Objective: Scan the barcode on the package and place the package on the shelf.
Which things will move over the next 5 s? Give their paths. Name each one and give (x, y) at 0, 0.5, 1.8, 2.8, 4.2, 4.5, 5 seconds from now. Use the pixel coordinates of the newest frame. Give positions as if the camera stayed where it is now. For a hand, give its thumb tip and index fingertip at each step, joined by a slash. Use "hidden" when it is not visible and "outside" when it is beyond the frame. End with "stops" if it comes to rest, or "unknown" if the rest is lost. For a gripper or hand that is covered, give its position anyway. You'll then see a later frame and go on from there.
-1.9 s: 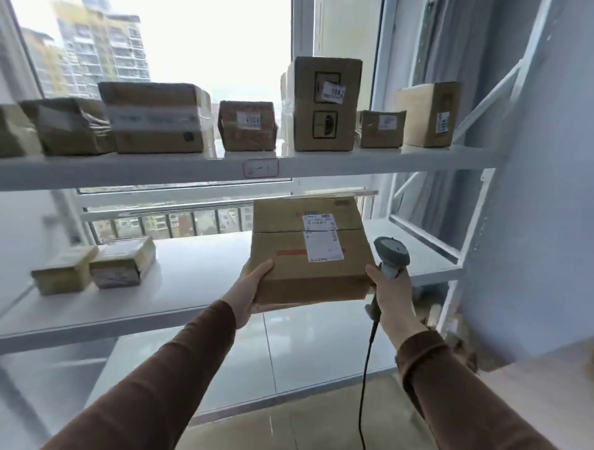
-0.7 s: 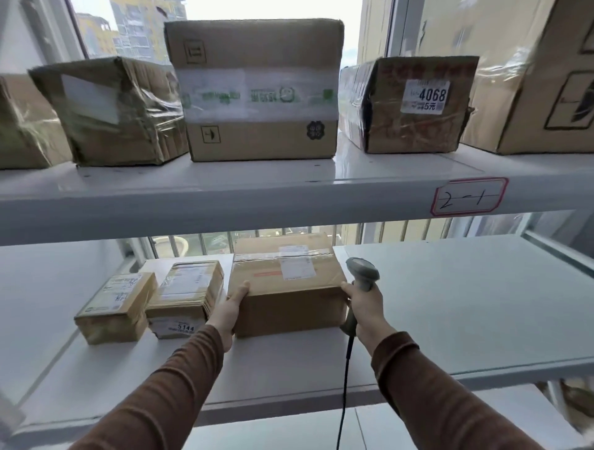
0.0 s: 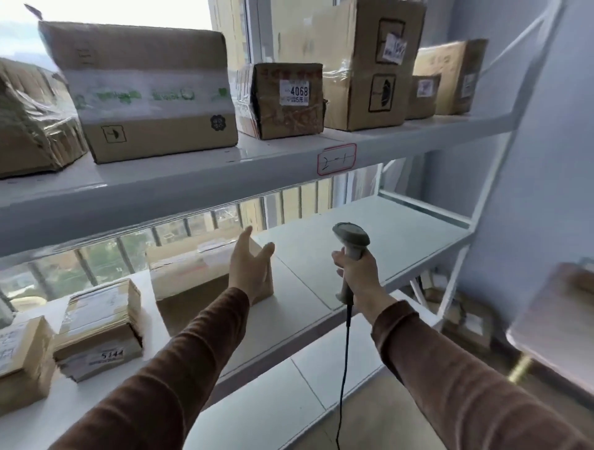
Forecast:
gray corded barcode scanner: (352, 243) outside outside outside outside outside outside
left hand: (269, 244)/(250, 227) (491, 278)/(472, 264) outside outside outside outside outside
right hand: (333, 253)/(340, 252) (572, 299)/(585, 299) outside outside outside outside outside

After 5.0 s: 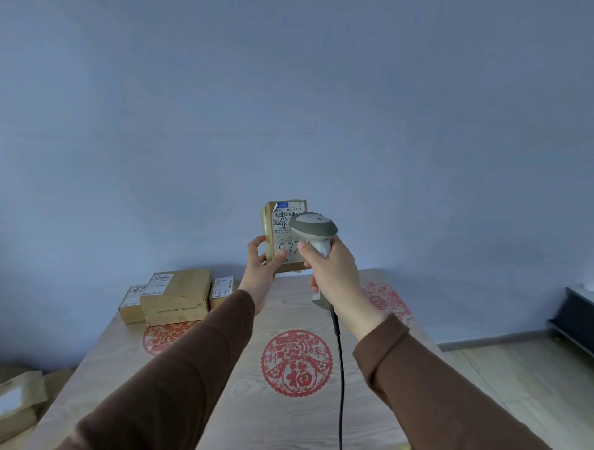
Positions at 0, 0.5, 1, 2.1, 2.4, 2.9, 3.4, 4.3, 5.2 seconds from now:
gray corded barcode scanner: (316, 234) (344, 238) (295, 243) hidden hidden hidden hidden outside (236, 271)
small box marked 0772: (285, 235) (304, 240) (236, 253) hidden hidden hidden hidden hidden hidden
left hand: (285, 251)/(270, 239) (307, 257)/(289, 244) (231, 271)/(214, 262) unknown
right hand: (303, 239)/(310, 241) (331, 244)/(335, 245) (275, 254)/(282, 256) unknown

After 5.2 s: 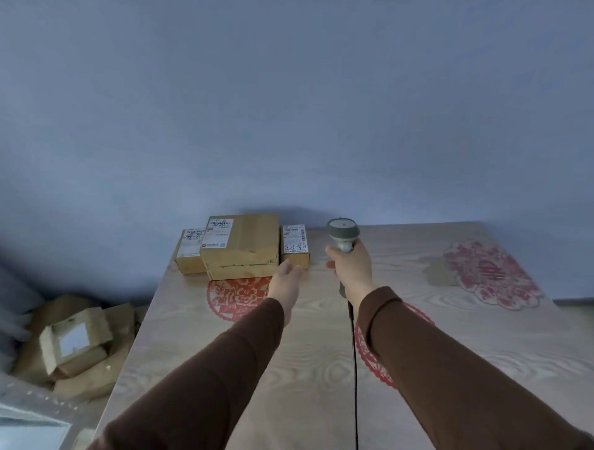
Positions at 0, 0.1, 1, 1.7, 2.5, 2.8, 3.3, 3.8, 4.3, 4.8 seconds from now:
gray corded barcode scanner: (343, 236) (335, 231) (323, 241) (377, 214) (566, 238) (585, 251) (538, 265) (106, 374) hidden hidden
small flat box with white label: (295, 245) (295, 245) (298, 244) (340, 209) (432, 214) (436, 219) (387, 236) outside hidden hidden
left hand: (300, 267)/(290, 259) (298, 256)/(288, 249) (293, 247)/(282, 250) (337, 222)/(325, 217) (455, 246)/(394, 214) (460, 255)/(391, 218) (392, 270)/(338, 237) outside unknown
right hand: (329, 247)/(335, 242) (320, 240)/(326, 236) (309, 248)/(315, 247) (360, 227)/(364, 219) (550, 257)/(532, 247) (565, 271)/(550, 266) (512, 288)/(505, 297) outside/(79, 401) unknown

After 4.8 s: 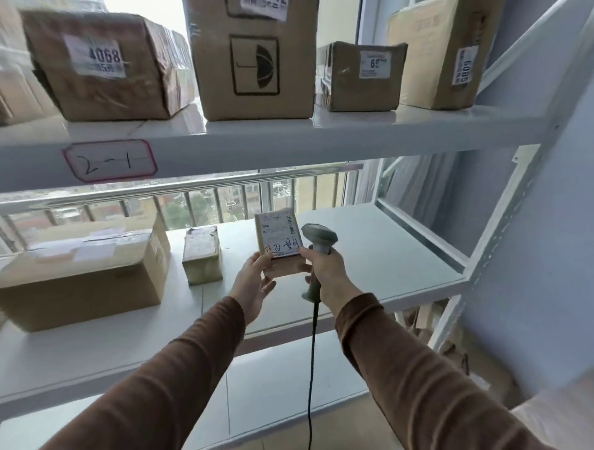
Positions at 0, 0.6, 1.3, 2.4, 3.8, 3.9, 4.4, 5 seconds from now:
gray corded barcode scanner: (320, 240) (283, 237) (323, 226) outside outside outside hidden hidden
small flat box with white label: (280, 241) (252, 249) stops
left hand: (272, 254)/(276, 252) (246, 246)/(254, 249) (289, 229)/(277, 216) outside outside outside outside unknown
right hand: (301, 248)/(307, 250) (268, 244)/(271, 245) (308, 231)/(314, 232) outside outside outside unknown

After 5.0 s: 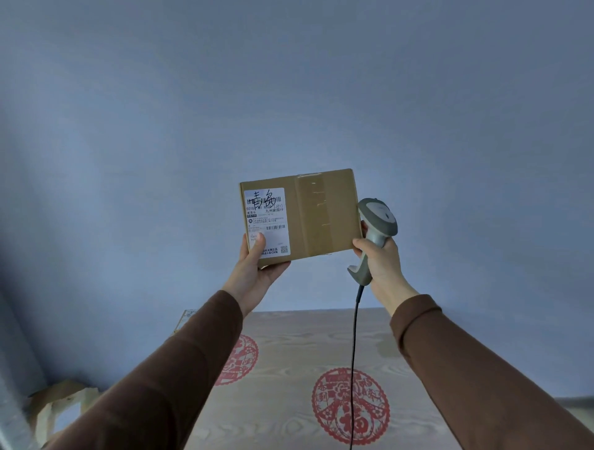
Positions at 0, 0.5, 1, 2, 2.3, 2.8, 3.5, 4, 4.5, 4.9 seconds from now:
gray corded barcode scanner: (377, 225) (355, 208) (345, 199) (265, 202) (264, 204) (272, 206) (194, 245) outside outside outside
medium taped cardboard box: (301, 216) (281, 202) (272, 193) (272, 189) (271, 190) (270, 192) (85, 246) outside outside outside
left hand: (264, 235)/(266, 229) (243, 225)/(236, 215) (236, 218)/(226, 209) (240, 219)/(227, 213) (240, 220)/(229, 214) (242, 220)/(225, 215) (45, 289)/(48, 287) outside outside outside
right hand: (353, 241)/(360, 232) (332, 224)/(340, 219) (322, 216)/(328, 216) (247, 214)/(256, 209) (248, 215)/(255, 215) (256, 217)/(263, 218) (169, 257)/(178, 252) outside outside outside

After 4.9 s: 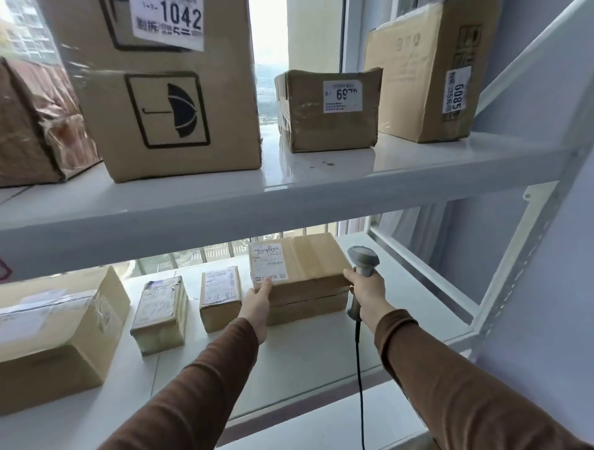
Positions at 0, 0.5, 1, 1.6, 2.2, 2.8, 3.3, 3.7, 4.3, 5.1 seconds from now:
gray corded barcode scanner: (364, 263) (369, 262) (579, 383) outside outside outside hidden hidden hidden outside
medium taped cardboard box: (299, 276) (299, 278) (315, 314) stops
left hand: (268, 274)/(271, 282) (276, 275)/(248, 288) (478, 364)/(469, 359) outside outside outside outside unknown
right hand: (342, 271)/(349, 272) (352, 270)/(357, 271) (539, 386)/(548, 392) outside outside outside unknown

